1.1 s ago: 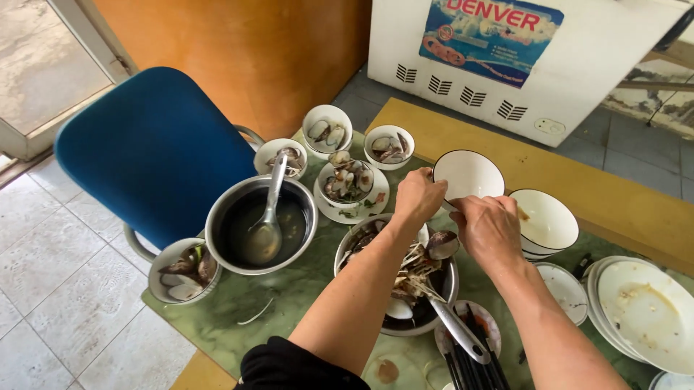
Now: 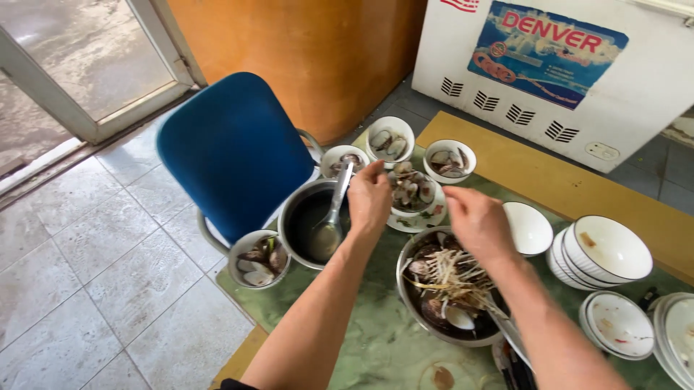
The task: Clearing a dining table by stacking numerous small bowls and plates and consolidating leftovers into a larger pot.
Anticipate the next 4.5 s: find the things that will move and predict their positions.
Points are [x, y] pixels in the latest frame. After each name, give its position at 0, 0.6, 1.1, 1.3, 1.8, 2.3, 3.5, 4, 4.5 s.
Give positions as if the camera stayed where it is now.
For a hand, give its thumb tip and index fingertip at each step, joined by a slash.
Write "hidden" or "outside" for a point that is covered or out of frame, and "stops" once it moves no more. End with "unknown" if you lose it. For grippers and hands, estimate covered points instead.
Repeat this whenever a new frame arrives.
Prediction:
white dark-rimmed bowl for clam shells: [258, 260] [258, 260] [257, 263] [245, 266] [341, 214] [503, 272] [538, 243] [525, 222] [521, 227]
bunch of clam shells: [261, 261] [261, 261] [265, 263] [255, 265] [348, 213] [495, 250] [478, 264] stops
left hand: [385, 177]/[387, 164] [246, 233]/[235, 224] [243, 260]/[256, 258] [232, 257]/[245, 262] [316, 199]/[328, 202] [492, 257]/[476, 224] [478, 277]/[479, 248] [479, 284]/[479, 254] [486, 282]/[480, 240]
right hand: [449, 203]/[440, 196] [270, 272]/[302, 271] [290, 269]/[297, 267] [277, 272]/[283, 269] [363, 225]/[381, 216] [494, 262]/[532, 263] [531, 227]/[572, 232] [545, 230]/[548, 241] [529, 247]/[531, 249]

